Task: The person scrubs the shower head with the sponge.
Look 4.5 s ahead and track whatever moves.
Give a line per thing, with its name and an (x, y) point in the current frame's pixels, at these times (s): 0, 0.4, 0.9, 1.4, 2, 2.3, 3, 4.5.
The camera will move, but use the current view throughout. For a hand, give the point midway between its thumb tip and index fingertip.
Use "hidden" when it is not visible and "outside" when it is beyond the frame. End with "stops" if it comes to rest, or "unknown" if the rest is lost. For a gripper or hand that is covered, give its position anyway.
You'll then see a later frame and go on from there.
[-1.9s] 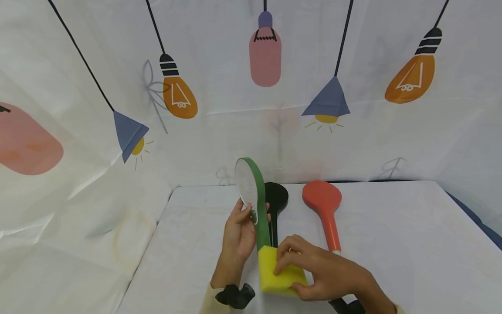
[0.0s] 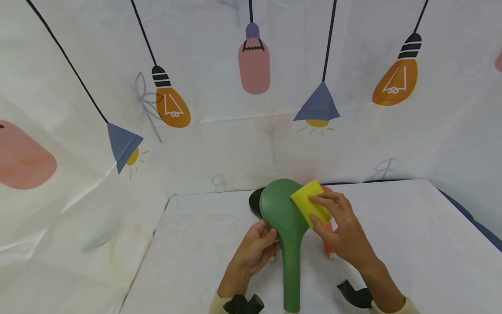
green shower head: (289, 229) (278, 225) (272, 220) (270, 219) (280, 225) (286, 207) (282, 220) (275, 227)
yellow sponge: (311, 203) (293, 217) (281, 254) (280, 281) (283, 255) (288, 232) (286, 245) (296, 212)
left hand: (282, 227) (274, 221) (262, 214) (260, 211) (267, 217) (276, 220) (270, 219) (266, 214)
right hand: (314, 212) (297, 230) (288, 271) (287, 300) (289, 275) (291, 249) (290, 260) (299, 227)

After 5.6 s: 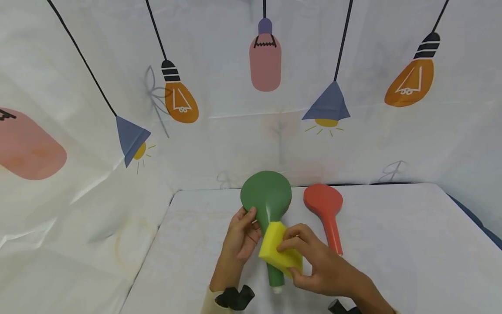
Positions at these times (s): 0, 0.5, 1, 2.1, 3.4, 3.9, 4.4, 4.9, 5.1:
green shower head: (268, 215) (252, 213) (235, 213) (227, 218) stops
yellow sponge: (281, 249) (277, 276) (298, 258) (324, 222) (326, 217) (327, 217) (327, 218) (326, 217) (316, 218)
left hand: (257, 206) (240, 202) (224, 206) (218, 213) (253, 221) (269, 221) (274, 221) (272, 221) (278, 226)
right hand: (287, 263) (284, 295) (304, 272) (327, 233) (329, 228) (332, 228) (332, 228) (329, 227) (320, 230)

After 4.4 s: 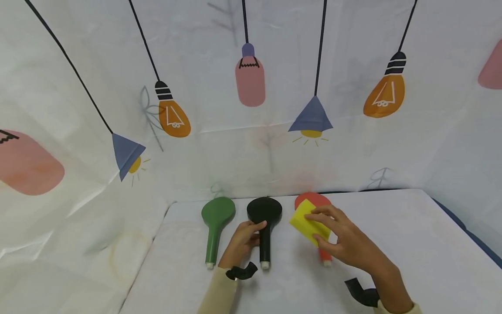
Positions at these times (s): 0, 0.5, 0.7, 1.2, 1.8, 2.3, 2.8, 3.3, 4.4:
black shower head: (264, 225) (263, 223) (269, 226) (279, 211) (280, 233) (297, 239) (287, 242) (285, 231) (298, 249)
yellow sponge: (310, 222) (308, 222) (300, 223) (279, 234) (289, 222) (332, 200) (311, 210) (279, 234) (327, 205)
left hand: (264, 227) (262, 227) (267, 232) (271, 237) (275, 239) (288, 252) (285, 248) (281, 240) (295, 257)
right hand: (314, 232) (312, 231) (303, 234) (279, 250) (291, 236) (333, 209) (312, 220) (281, 249) (327, 213)

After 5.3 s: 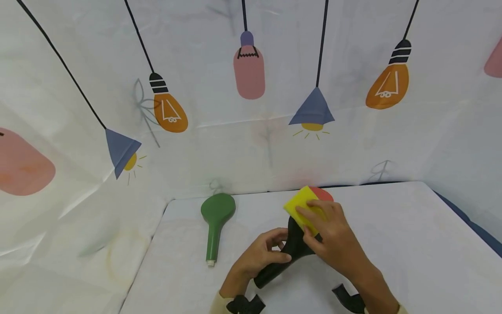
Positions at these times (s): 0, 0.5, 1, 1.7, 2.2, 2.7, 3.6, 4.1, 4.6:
black shower head: (297, 245) (295, 222) (299, 238) (289, 231) (279, 222) (274, 209) (275, 222) (279, 227) (287, 230)
yellow sponge: (304, 209) (283, 230) (323, 201) (323, 201) (300, 209) (269, 235) (281, 226) (312, 203) (326, 198)
left hand: (295, 247) (288, 239) (293, 245) (284, 233) (274, 225) (265, 223) (267, 230) (275, 229) (282, 235)
right hand: (304, 223) (286, 245) (324, 211) (325, 210) (300, 223) (270, 251) (284, 242) (317, 214) (336, 198)

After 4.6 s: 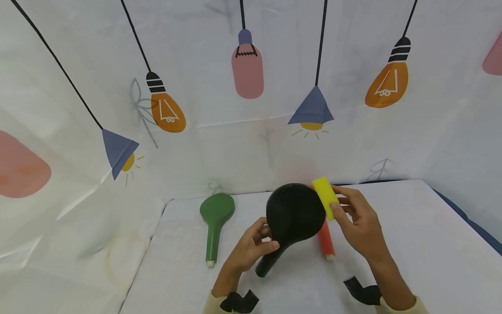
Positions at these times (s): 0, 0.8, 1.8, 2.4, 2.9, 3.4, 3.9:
black shower head: (287, 230) (292, 233) (273, 223) (262, 215) (263, 215) (275, 226) (287, 237)
yellow sponge: (326, 198) (326, 202) (299, 210) (276, 228) (279, 230) (304, 207) (322, 198)
left hand: (282, 236) (290, 243) (273, 224) (261, 219) (261, 219) (273, 225) (283, 232)
right hand: (336, 198) (332, 206) (301, 224) (279, 243) (282, 245) (310, 219) (324, 209)

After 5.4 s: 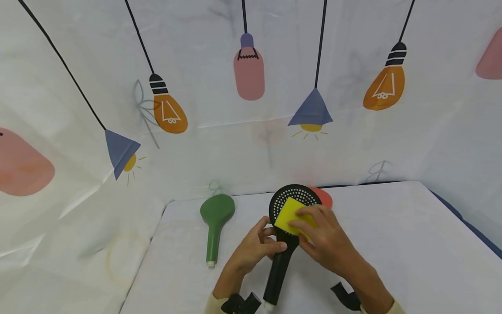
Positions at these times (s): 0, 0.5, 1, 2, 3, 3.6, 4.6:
black shower head: (288, 238) (298, 251) (296, 251) (300, 254) (275, 223) (266, 219) (269, 222)
yellow sponge: (295, 218) (324, 199) (300, 213) (320, 204) (289, 221) (277, 255) (276, 263)
left hand: (286, 234) (295, 248) (295, 244) (295, 249) (270, 221) (256, 215) (255, 211)
right hand: (298, 234) (324, 212) (302, 229) (321, 215) (289, 235) (280, 274) (280, 282)

